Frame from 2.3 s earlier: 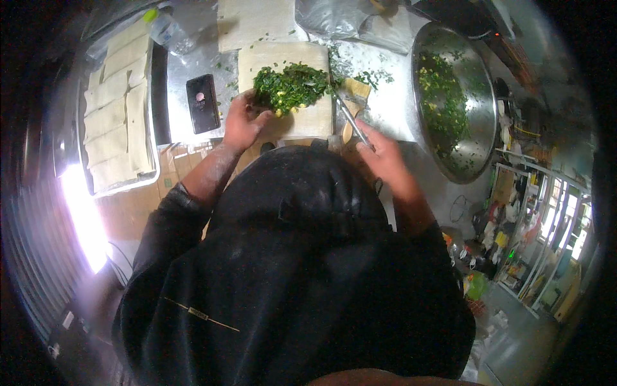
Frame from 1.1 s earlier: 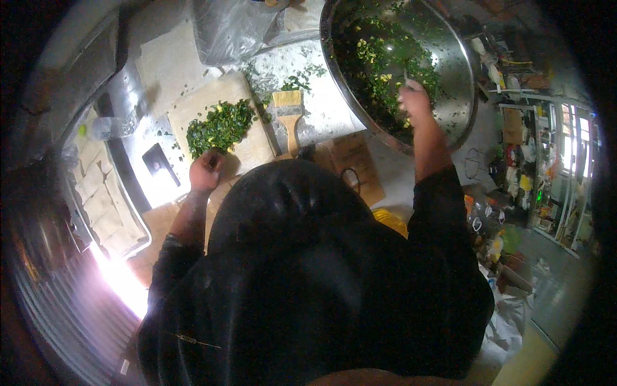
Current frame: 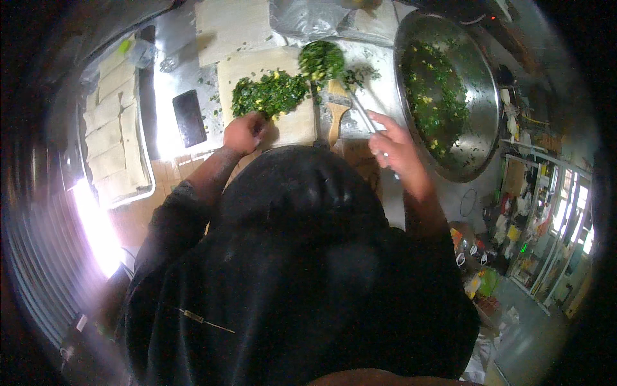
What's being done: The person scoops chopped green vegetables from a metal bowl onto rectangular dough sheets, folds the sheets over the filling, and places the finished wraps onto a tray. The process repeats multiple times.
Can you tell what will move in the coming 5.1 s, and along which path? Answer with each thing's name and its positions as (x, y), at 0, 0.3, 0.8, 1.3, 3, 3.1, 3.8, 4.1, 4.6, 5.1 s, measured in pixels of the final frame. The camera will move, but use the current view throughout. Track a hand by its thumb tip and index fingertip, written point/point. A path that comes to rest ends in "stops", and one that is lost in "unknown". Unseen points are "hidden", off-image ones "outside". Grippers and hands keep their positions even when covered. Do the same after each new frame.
metal ladle: (347, 92) (310, 97) (323, 100) (307, 110) (283, 90) (282, 91) (325, 104) (341, 99) (341, 116) (435, 103)
left hand: (265, 129)/(262, 124) (263, 130)/(258, 123) (247, 108)/(230, 93) (250, 112)/(238, 97) (264, 145)/(266, 127) (264, 145)/(267, 128) (261, 136)/(267, 130) (263, 137)/(266, 130) (266, 141)/(265, 131) (266, 143)/(265, 131)
right hand: (373, 138)/(368, 115) (336, 137)/(332, 114) (345, 136)/(339, 119) (332, 138)/(325, 124) (315, 130)/(306, 107) (318, 134)/(309, 110) (348, 151)/(346, 125) (350, 134)/(352, 118) (361, 147)/(355, 135) (425, 156)/(432, 139)

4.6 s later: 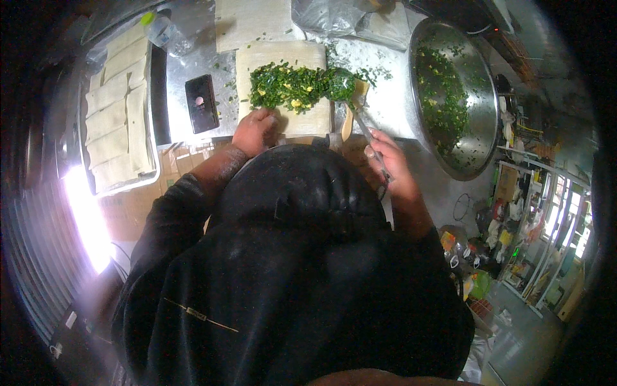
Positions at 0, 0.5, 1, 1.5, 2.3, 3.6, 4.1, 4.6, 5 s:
metal ladle: (355, 112) (442, 105) (437, 128) (457, 111) stops
left hand: (280, 131)/(278, 122) (279, 133)/(278, 122) (270, 131)/(273, 123) (263, 109)/(263, 106) (261, 76)/(252, 61) (292, 101)/(283, 63) (261, 62)/(260, 49) (261, 107)/(263, 95) (292, 121)/(294, 88)
right hand: (374, 142)/(368, 131) (434, 153)/(440, 137) (436, 159)/(442, 146) (335, 133)/(337, 115) (318, 70)/(322, 68) (292, 97)/(294, 66) (306, 56)/(303, 43) (313, 106)/(314, 98) (308, 114)/(304, 92)

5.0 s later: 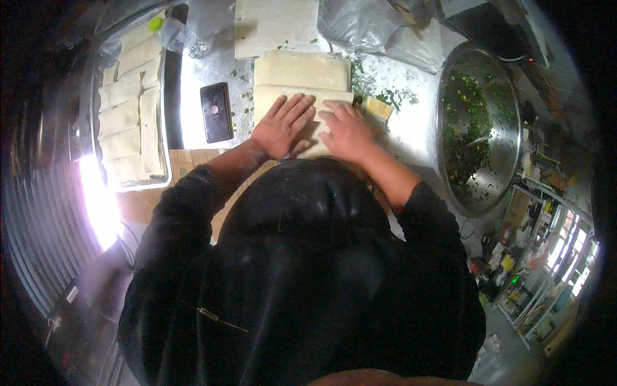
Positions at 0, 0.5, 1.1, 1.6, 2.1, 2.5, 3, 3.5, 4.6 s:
rectangular dough sheet: (304, 104) (305, 104) (311, 113) (299, 156) (275, 150) (174, 118) (128, 64) (138, 63) (132, 55)
rectangular dough sheet: (303, 77) (303, 77) (303, 77) (303, 77) (303, 77) (303, 77) (303, 77) (303, 77) (301, 100)
left hand: (308, 141)/(313, 107) (280, 103)/(275, 86) (280, 111)/(271, 102) (252, 145)/(278, 133) (253, 150)/(255, 149) (162, 123)/(163, 114) (111, 69)/(113, 65) (111, 79)/(108, 77) (280, 148)/(283, 132)
right hand: (325, 134)/(323, 110) (334, 110)/(344, 93) (344, 109)/(352, 100) (341, 125)/(325, 123) (305, 130)/(302, 124) (205, 105)/(210, 100) (148, 56)/(157, 49) (205, 101)/(200, 87) (335, 150)/(334, 145)

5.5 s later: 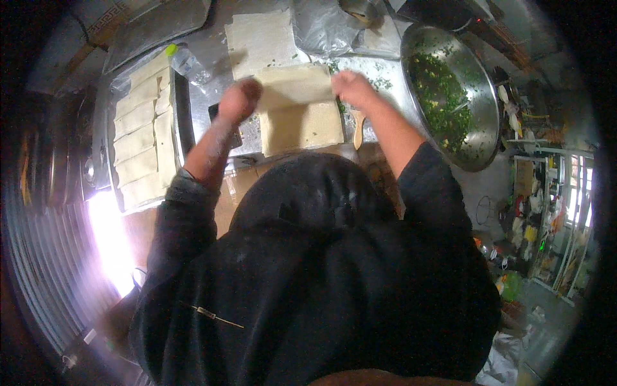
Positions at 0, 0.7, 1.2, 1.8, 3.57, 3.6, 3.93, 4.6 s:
metal ladle: (461, 105) (461, 105) (461, 105) (456, 107) (447, 117) (442, 119) (431, 129) (443, 124)
rectangular dough sheet: (295, 91) (297, 106) stops
left hand: (258, 93)/(259, 87) (275, 148)/(276, 143) (296, 150)/(292, 143) (292, 137)/(276, 138) (294, 131)/(282, 132) (294, 131)/(282, 132) (297, 129)/(287, 130) (296, 130)/(288, 130)
right hand: (333, 83)/(331, 82) (341, 131)/(343, 129) (449, 126)/(449, 123) (443, 110)/(443, 109) (453, 141)/(451, 123) (450, 142)/(447, 124) (443, 146)/(436, 136) (453, 142)/(447, 135)

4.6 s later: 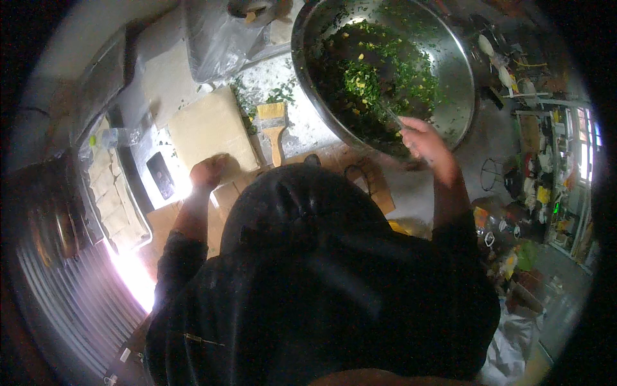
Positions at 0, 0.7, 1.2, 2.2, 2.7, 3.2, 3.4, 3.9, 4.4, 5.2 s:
metal ladle: (388, 109) (377, 117) (375, 121) (225, 146) (214, 142) (242, 132) (241, 133) (207, 145) (219, 161) (233, 133)
left hand: (224, 159)/(221, 158) (226, 154)/(227, 151) (224, 159)/(226, 155) (217, 151)/(189, 133) (214, 143)/(186, 132) (220, 149)/(195, 131) (215, 151)/(191, 134) (205, 154)/(191, 141) stops
right hand: (404, 131)/(398, 121) (395, 140)/(393, 128) (396, 145)/(396, 135) (259, 167)/(253, 151) (250, 163)/(238, 144) (284, 166)/(271, 145) (283, 166)/(269, 148) (245, 169)/(235, 149) (254, 178)/(249, 162) (271, 161)/(260, 143)

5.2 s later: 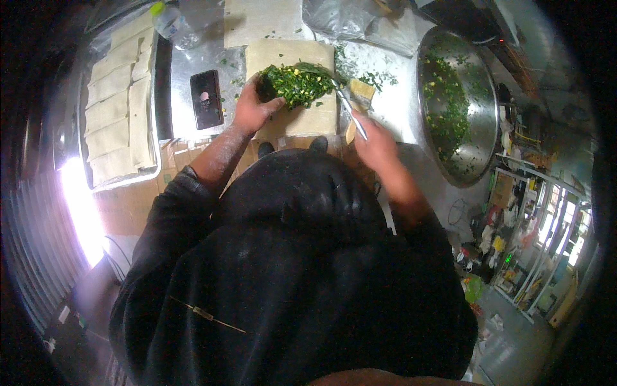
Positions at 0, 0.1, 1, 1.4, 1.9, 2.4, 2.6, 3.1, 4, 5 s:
metal ladle: (336, 91) (321, 86) (365, 105) (357, 113) (371, 106) (448, 130) (449, 121) (440, 128) (434, 124) (349, 107)
left hand: (283, 100)/(265, 75) (282, 99)/(262, 75) (275, 109)/(266, 94) (288, 132)/(286, 118) (286, 137)/(287, 120) (288, 130)/(286, 121) (285, 122)/(284, 121) (292, 134)/(284, 121) (288, 133)/(284, 121) (278, 128)/(280, 120)
right hand: (357, 133)/(353, 112) (347, 128)/(340, 108) (368, 145)/(372, 126) (365, 153)/(368, 136) (376, 151)/(380, 131) (445, 144)/(447, 137) (442, 131)/(445, 126) (446, 144)/(442, 137) (442, 157)/(438, 142) (367, 139)/(362, 123)

